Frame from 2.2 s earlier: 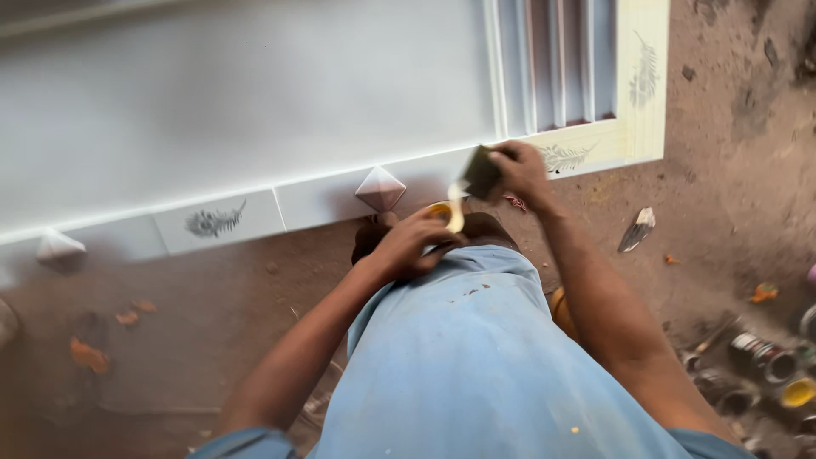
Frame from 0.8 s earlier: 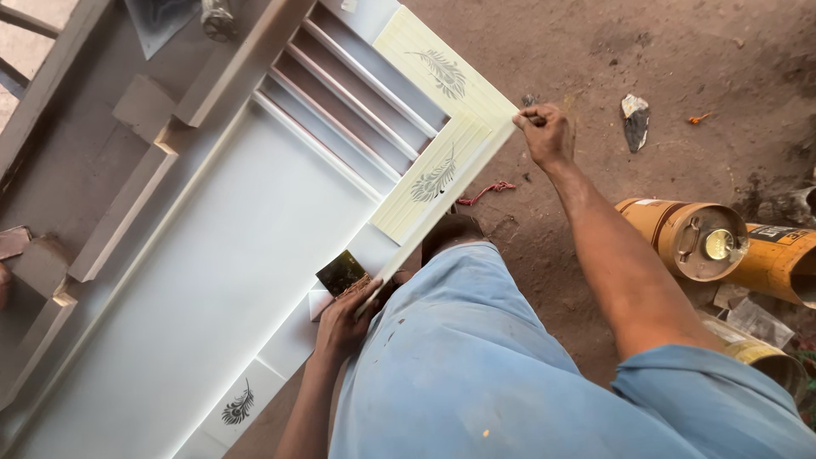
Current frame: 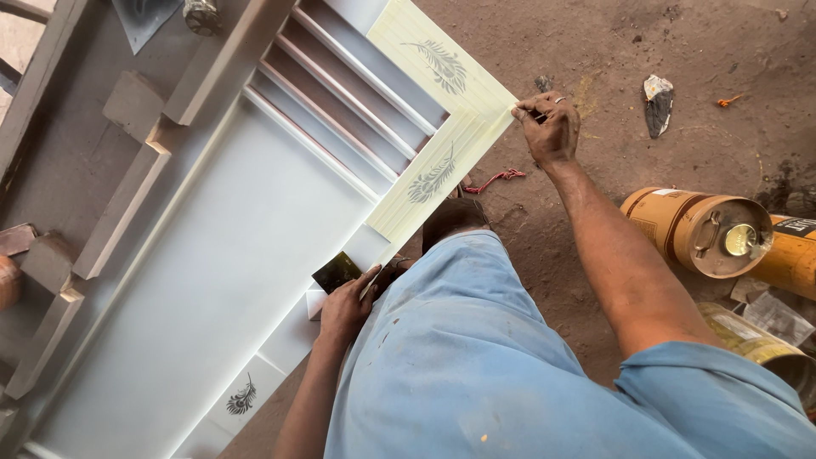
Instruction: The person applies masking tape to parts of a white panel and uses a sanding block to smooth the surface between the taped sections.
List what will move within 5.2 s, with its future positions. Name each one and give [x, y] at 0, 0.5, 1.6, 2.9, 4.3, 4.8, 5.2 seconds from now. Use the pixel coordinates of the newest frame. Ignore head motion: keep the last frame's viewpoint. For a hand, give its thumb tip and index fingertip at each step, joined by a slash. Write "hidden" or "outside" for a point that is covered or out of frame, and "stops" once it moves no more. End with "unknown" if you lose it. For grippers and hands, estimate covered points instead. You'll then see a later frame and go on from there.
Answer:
roll of masking tape: [365, 292] [367, 289] [367, 287] [380, 293] [376, 290] [377, 290] [410, 263]
dark square sanding block: [338, 274] [338, 274] [338, 274] [338, 274] [419, 233] stops
left hand: [376, 287]/[379, 264] [377, 288]/[380, 265] [375, 285]/[380, 266] [397, 292]/[388, 271] [378, 293]/[381, 272] [379, 294]/[382, 270] [424, 283]/[431, 279]
right hand: [515, 111]/[519, 108] [544, 110]/[551, 87] [465, 209]/[454, 167] [485, 125]/[491, 91] [401, 232]/[407, 222] stops

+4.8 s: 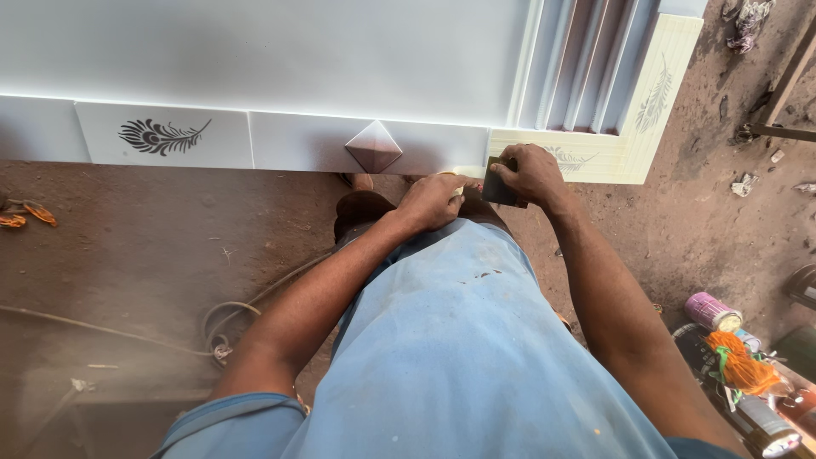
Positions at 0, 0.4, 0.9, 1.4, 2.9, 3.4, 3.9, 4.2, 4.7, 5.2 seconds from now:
roll of masking tape: [454, 193] [480, 196] [401, 197] [454, 219] [304, 252] [153, 277] [248, 243] [132, 234] outside outside
dark square sanding block: [504, 182] [509, 182] [596, 181] [640, 217] [506, 224] [431, 156] [428, 151] [426, 148] [422, 142] [422, 142]
left hand: [458, 198]/[474, 182] [478, 223]/[477, 224] [409, 219]/[418, 206] [463, 223]/[467, 205] [328, 272]/[330, 254] [182, 306]/[189, 294] [248, 282]/[262, 270] [291, 333]/[307, 339] outside outside
right hand: [495, 169]/[501, 163] [496, 166]/[500, 162] [591, 167]/[600, 163] [636, 182]/[637, 192] [497, 177]/[506, 189] [412, 109]/[434, 119] [400, 224]/[414, 229] [328, 202]/[349, 201] [5, 181]/[18, 161] [90, 150]/[98, 155]

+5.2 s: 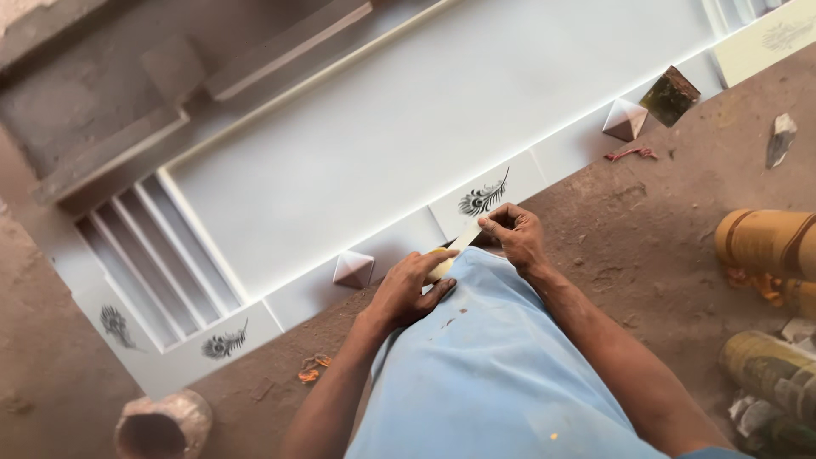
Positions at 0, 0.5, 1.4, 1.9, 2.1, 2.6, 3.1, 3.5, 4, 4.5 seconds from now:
roll of masking tape: [439, 268] [399, 246] [429, 371] [504, 352] [513, 345] [505, 341] [504, 339] [502, 343] [505, 335] [516, 340]
left hand: [449, 288]/[462, 263] [409, 252]/[416, 231] [444, 360]/[433, 334] [504, 334]/[483, 318] [512, 329]/[491, 314] [503, 325]/[484, 313] [504, 327]/[482, 312] [505, 331]/[483, 319] [504, 325]/[483, 312] [518, 326]/[492, 316]
right hand: [481, 221]/[485, 223] [532, 176]/[532, 179] [442, 205]/[445, 202] [432, 207]/[435, 204] [434, 208]/[435, 204] [435, 207]/[437, 203] [429, 204]/[428, 174] [428, 203]/[422, 170] [449, 242]/[425, 199] [430, 202]/[420, 153]

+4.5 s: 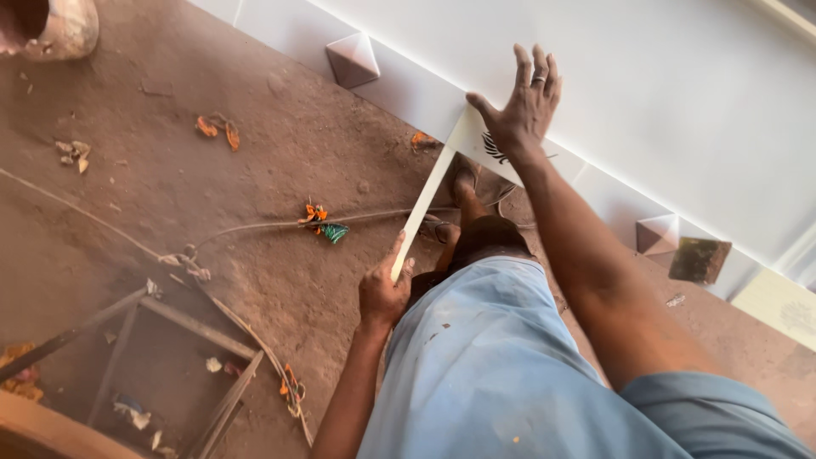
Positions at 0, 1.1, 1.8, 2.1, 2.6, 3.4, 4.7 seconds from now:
roll of masking tape: [396, 270] [406, 253] [442, 229] [450, 231] [550, 254] [537, 337] [530, 252]
dark square sanding block: [700, 260] [744, 214] [466, 134] [467, 135] [503, 134] [637, 194] [637, 194]
left hand: [411, 263]/[403, 235] [411, 252]/[412, 226] [462, 230]/[458, 203] [472, 232]/[470, 206] [581, 291]/[593, 276] [550, 363]/[575, 350] [540, 262]/[550, 254]
right hand: [473, 103]/[521, 52] [754, 222]/[786, 182] [456, 141]/[457, 110] [456, 142]/[458, 113] [488, 141]/[498, 112] [519, 235]/[512, 233] [589, 164]/[605, 144]

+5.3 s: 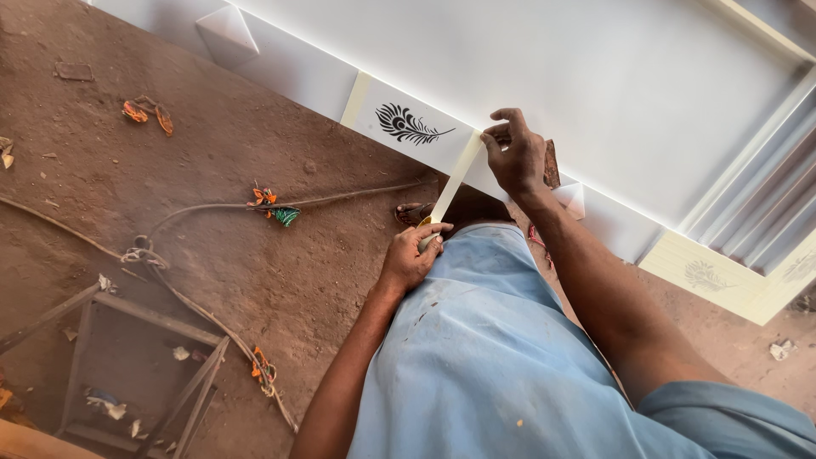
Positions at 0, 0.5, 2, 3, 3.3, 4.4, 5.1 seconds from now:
roll of masking tape: [428, 232] [431, 233] [430, 243] [433, 236] [434, 238] [460, 256] [400, 162]
dark square sanding block: [548, 164] [548, 164] [548, 164] [496, 158] [466, 165] [500, 172] [537, 188]
left hand: [441, 239]/[449, 228] [444, 241]/[450, 229] [441, 244]/[439, 213] [450, 239]/[447, 214] [454, 243]/[450, 219] [470, 287]/[488, 278] [386, 206]/[421, 202]
right hand: [486, 135]/[496, 118] [484, 134]/[499, 109] [452, 180]/[478, 115] [481, 146]/[478, 140] [454, 175]/[455, 151] [485, 171]/[499, 149] [482, 129]/[505, 110]

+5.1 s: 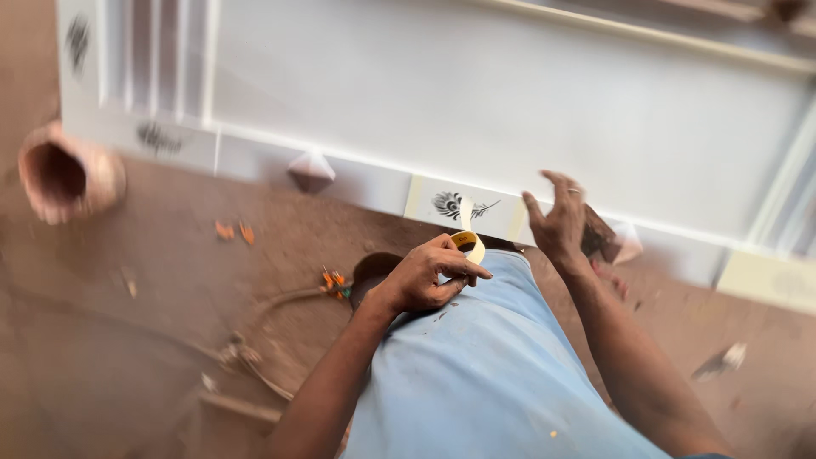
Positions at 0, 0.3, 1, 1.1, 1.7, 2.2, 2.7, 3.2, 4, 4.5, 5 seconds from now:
roll of masking tape: [465, 247] [457, 238] [366, 199] [379, 190] [392, 180] [393, 179] [390, 172] [394, 175] [387, 179] [398, 178] [391, 181]
dark square sanding block: [595, 233] [595, 233] [595, 233] [595, 233] [595, 233] [595, 233] [595, 233] [595, 233] [595, 233] [583, 233] [461, 204]
left hand: [461, 284]/[490, 276] [431, 271]/[465, 274] [368, 207]/[395, 194] [381, 199]/[410, 190] [394, 185]/[418, 180] [395, 184]/[417, 179] [391, 189]/[417, 180] [392, 186]/[416, 179] [384, 191]/[402, 164] [400, 183]/[407, 171] [393, 187]/[396, 178]
right hand: [523, 197]/[538, 178] [496, 215]/[497, 212] [509, 221]/[509, 225] [516, 216]/[515, 221] [522, 204]/[523, 213] [521, 205]/[529, 218] [475, 219]/[521, 203] [428, 215]/[482, 192] [455, 205]/[491, 188] [575, 239]/[608, 224] [465, 194]/[473, 176]

